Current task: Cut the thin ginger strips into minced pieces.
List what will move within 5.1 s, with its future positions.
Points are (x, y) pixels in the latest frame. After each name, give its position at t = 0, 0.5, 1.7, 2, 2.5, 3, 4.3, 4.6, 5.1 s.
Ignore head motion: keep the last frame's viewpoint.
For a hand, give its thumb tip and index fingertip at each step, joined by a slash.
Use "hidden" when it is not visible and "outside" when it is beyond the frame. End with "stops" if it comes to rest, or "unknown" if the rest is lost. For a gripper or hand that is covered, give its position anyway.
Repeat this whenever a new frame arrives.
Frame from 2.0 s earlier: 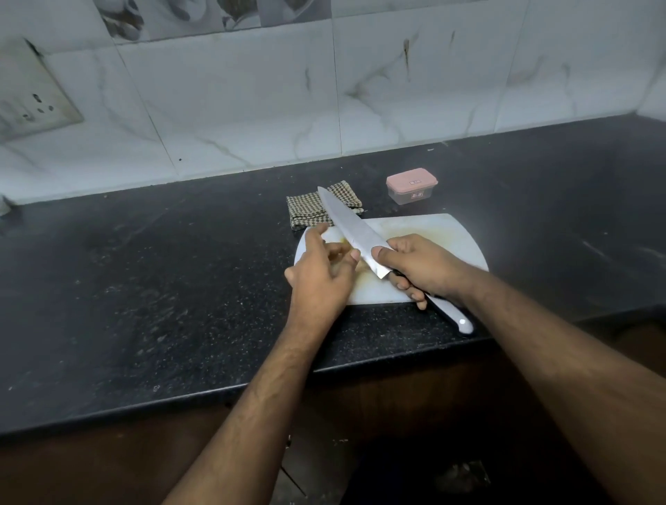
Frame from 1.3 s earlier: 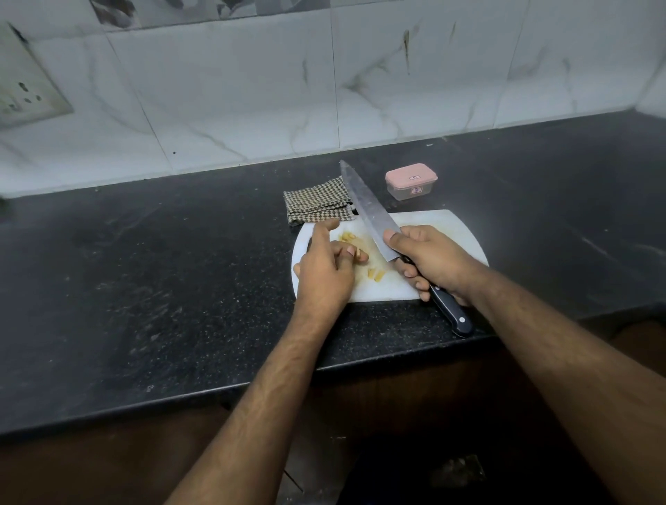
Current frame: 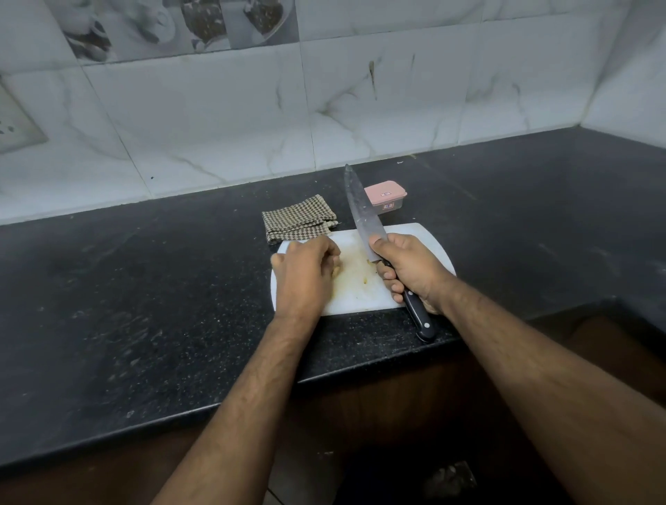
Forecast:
chef's knife with black handle: (379, 248) (380, 246) (377, 247) (382, 244) (381, 243) (381, 243) (399, 234) (395, 240) (462, 234)
pile of chopped yellow ginger: (337, 264) hidden (329, 262) (330, 264) (334, 265) (334, 280) stops
left hand: (328, 255)/(336, 255) (372, 273)/(365, 269) (334, 282)/(330, 284) (335, 282)/(331, 267) (317, 251)/(330, 242) (308, 249)/(304, 212) (339, 261)/(350, 242) (357, 265)/(359, 246) (376, 275)/(374, 242)
right hand: (372, 236)/(374, 254) (372, 236)/(378, 252) (370, 237)/(373, 253) (373, 234)/(375, 250) (375, 234)/(376, 250) (374, 234)/(377, 249) (396, 220)/(394, 236) (396, 222)/(390, 238) (464, 238)/(451, 233)

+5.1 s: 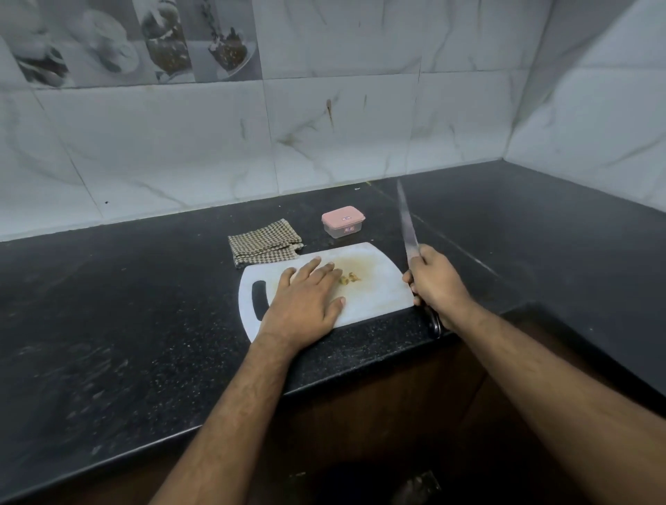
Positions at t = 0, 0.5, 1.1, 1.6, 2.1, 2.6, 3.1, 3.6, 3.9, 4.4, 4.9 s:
chef's knife with black handle: (414, 253) (370, 268) (342, 259) (339, 262) (338, 263) (340, 263) (339, 264) (341, 261) (336, 263) (336, 266) (330, 267)
left hand: (342, 293)/(339, 263) (340, 314)/(331, 273) (314, 282)/(295, 251) (313, 259)/(308, 254) (289, 252)/(295, 257) (298, 265)/(301, 260) (292, 242)/(292, 252) (299, 261)/(294, 262) (314, 277)/(305, 270) (302, 272)/(303, 264) (317, 283)/(318, 264)
right hand: (416, 257)/(405, 253) (379, 279)/(376, 254) (357, 271)/(350, 239) (349, 271)/(340, 239) (350, 271)/(343, 239) (349, 273)/(344, 240) (348, 274)/(340, 241) (354, 267)/(348, 238) (353, 269)/(340, 251) (365, 272)/(338, 261) (341, 284)/(329, 279)

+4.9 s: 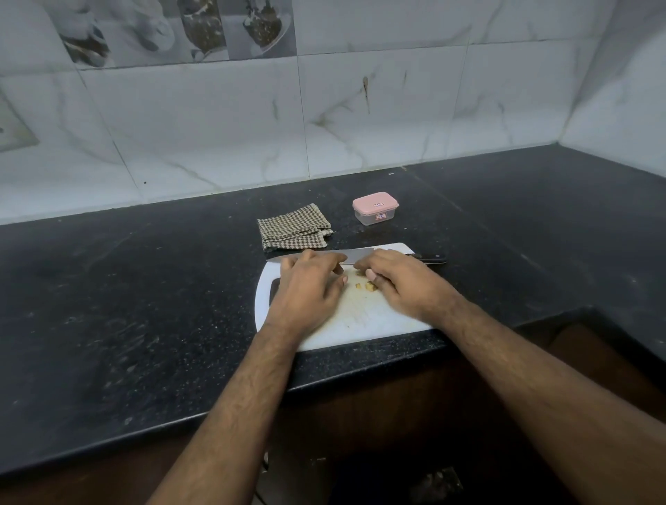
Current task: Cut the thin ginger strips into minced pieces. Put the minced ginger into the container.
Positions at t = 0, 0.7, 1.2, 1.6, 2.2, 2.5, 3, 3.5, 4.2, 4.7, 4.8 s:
pink plastic lid: (375, 203) (375, 203) (375, 203) (375, 203) (375, 203) (375, 203) (375, 203) (375, 203) (356, 205) stops
small clear plastic container: (376, 217) (376, 217) (376, 217) (376, 217) (376, 217) (376, 217) (376, 217) (376, 217) (361, 216) stops
left hand: (345, 272)/(347, 252) (337, 270)/(339, 240) (306, 265)/(317, 233) (267, 267)/(272, 248) (299, 289)/(296, 254) (267, 276)/(265, 246) (279, 271)/(274, 243) (318, 225)/(312, 199) (329, 228)/(318, 199) (333, 233)/(322, 198) (336, 232)/(326, 197)
right hand: (370, 275)/(358, 269) (358, 286)/(360, 287) (344, 279)/(335, 273) (338, 283)/(328, 282) (329, 284)/(323, 277) (309, 311)/(300, 278) (319, 287)/(317, 276) (327, 269)/(329, 259) (373, 216)/(356, 191) (364, 226)/(357, 201) (364, 225)/(358, 201)

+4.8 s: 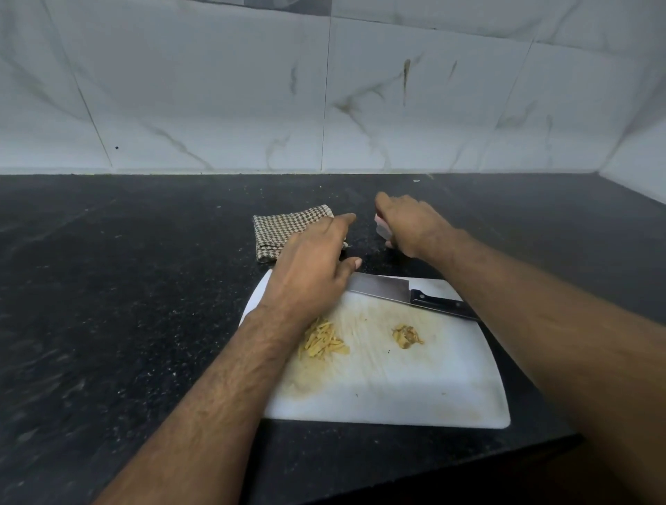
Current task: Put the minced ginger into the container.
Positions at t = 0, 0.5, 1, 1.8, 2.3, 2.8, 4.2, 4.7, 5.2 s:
pink plastic lid: (380, 220) (330, 207) (353, 222) (403, 182) (465, 349) (431, 363) (453, 371) stops
small clear plastic container: (384, 230) (318, 227) (328, 230) (342, 236) (345, 326) (342, 325) (285, 310) (286, 314) (304, 329)
pile of chopped yellow ginger: (323, 340) (323, 340) (323, 340) (323, 340) (323, 340) hidden (317, 338) (336, 287) (304, 317)
left hand: (359, 253)/(351, 203) (352, 245)/(306, 167) (362, 242)/(335, 190) (369, 261)/(325, 194) (390, 356)/(298, 277) (378, 353)/(299, 283) (319, 315)/(242, 273) (314, 325)/(256, 274) (337, 339)/(293, 281)
right hand: (388, 243)/(385, 211) (314, 212)/(325, 193) (322, 232)/(336, 201) (390, 190)/(400, 140) (434, 367)/(491, 371) (394, 380)/(415, 360) (321, 347)/(314, 343) (352, 291)/(339, 280) (325, 326)/(292, 298)

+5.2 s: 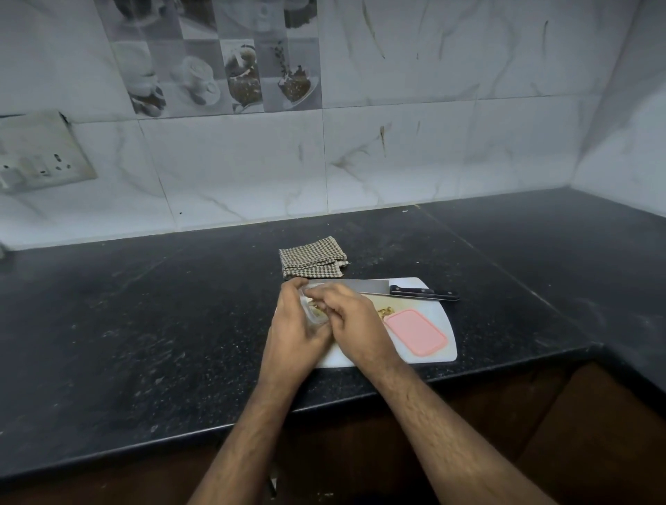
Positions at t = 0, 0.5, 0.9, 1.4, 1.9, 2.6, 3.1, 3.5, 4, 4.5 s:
small clear plastic container: (314, 306) (306, 300) (282, 298) (280, 299) (285, 300) (297, 301) (308, 304) (287, 297) (292, 297) (293, 297)
pile of chopped yellow ginger: (316, 306) (306, 312) (282, 315) (283, 314) (287, 314) (298, 310) (312, 313) (291, 304) (295, 306) (297, 305)
left hand: (336, 313)/(306, 279) (324, 309)/(284, 281) (303, 297)/(259, 286) (302, 297)/(258, 286) (310, 298)/(267, 282) (312, 316)/(279, 290) (328, 315)/(289, 290) (309, 301)/(265, 289) (313, 301)/(267, 289) (314, 303)/(269, 289)
right hand: (328, 305)/(306, 288) (364, 287)/(354, 281) (326, 306)/(338, 329) (309, 325)/(308, 321) (340, 304)/(332, 302) (359, 330)/(338, 328) (330, 291)/(314, 285) (342, 320)/(324, 295) (337, 325)/(324, 318) (343, 312)/(332, 306)

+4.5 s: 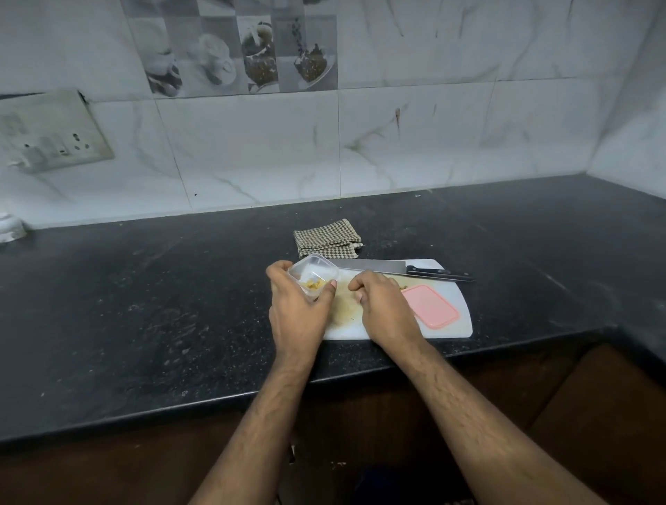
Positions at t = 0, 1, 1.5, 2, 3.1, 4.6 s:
pink plastic lid: (431, 306) (431, 306) (431, 306) (417, 300) (405, 260) (364, 294)
small clear plastic container: (313, 275) (341, 283) (344, 282) (356, 289) (347, 282) (358, 307)
pile of chopped yellow ginger: (315, 283) (343, 290) (344, 290) (354, 297) (344, 290) hidden
left hand: (333, 281)/(290, 267) (367, 295)/(328, 267) (366, 294)/(327, 267) (373, 310)/(339, 271) (362, 298)/(334, 263) (381, 304)/(361, 276)
right hand: (360, 290)/(350, 285) (363, 268)/(350, 259) (387, 271)/(381, 265) (400, 299)/(433, 283) (416, 253)/(402, 257) (371, 271)/(374, 291)

